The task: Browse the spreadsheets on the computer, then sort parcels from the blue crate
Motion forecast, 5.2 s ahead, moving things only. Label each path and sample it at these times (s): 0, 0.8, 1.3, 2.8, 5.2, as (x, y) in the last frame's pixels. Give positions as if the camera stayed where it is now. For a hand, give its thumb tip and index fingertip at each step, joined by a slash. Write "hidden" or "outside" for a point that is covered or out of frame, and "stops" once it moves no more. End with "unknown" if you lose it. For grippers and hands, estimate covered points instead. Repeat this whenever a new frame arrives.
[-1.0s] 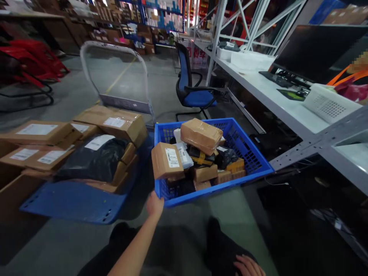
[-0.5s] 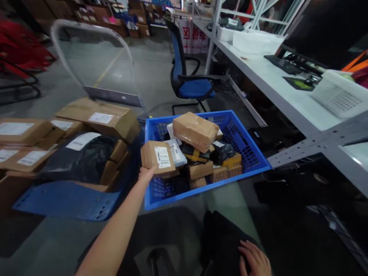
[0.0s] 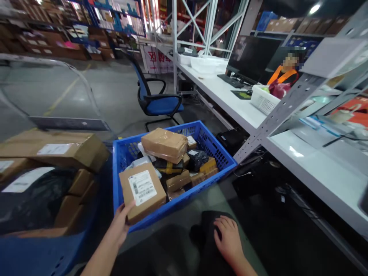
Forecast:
flat cardboard box with white label: (142, 191) (323, 168) (300, 142) hidden hidden
large taped cardboard parcel: (164, 144) (164, 144) (164, 144) (164, 145) (106, 236)
left hand: (136, 202)/(134, 198) (202, 224)/(198, 218) (191, 219)/(189, 221) (173, 203)/(172, 208) (105, 186)/(96, 189)
right hand: (216, 230)/(212, 225) (354, 190)/(338, 178) (282, 150)/(282, 146) (177, 146)/(175, 149) (173, 241)/(152, 234)

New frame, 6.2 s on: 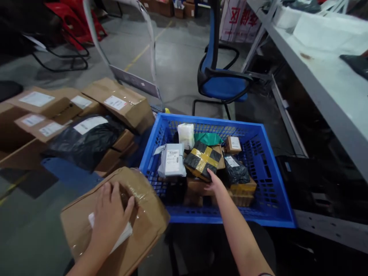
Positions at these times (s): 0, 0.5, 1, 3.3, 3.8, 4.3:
large taped cardboard parcel: (115, 221) (112, 230) hidden outside (112, 245) (117, 219)
black parcel with yellow tape: (203, 171) (198, 167) outside hidden hidden hidden

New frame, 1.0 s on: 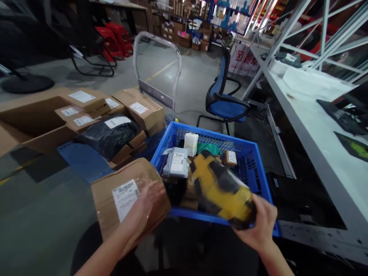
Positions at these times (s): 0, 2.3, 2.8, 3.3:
large taped cardboard parcel: hidden (146, 222) (141, 204) (138, 194)

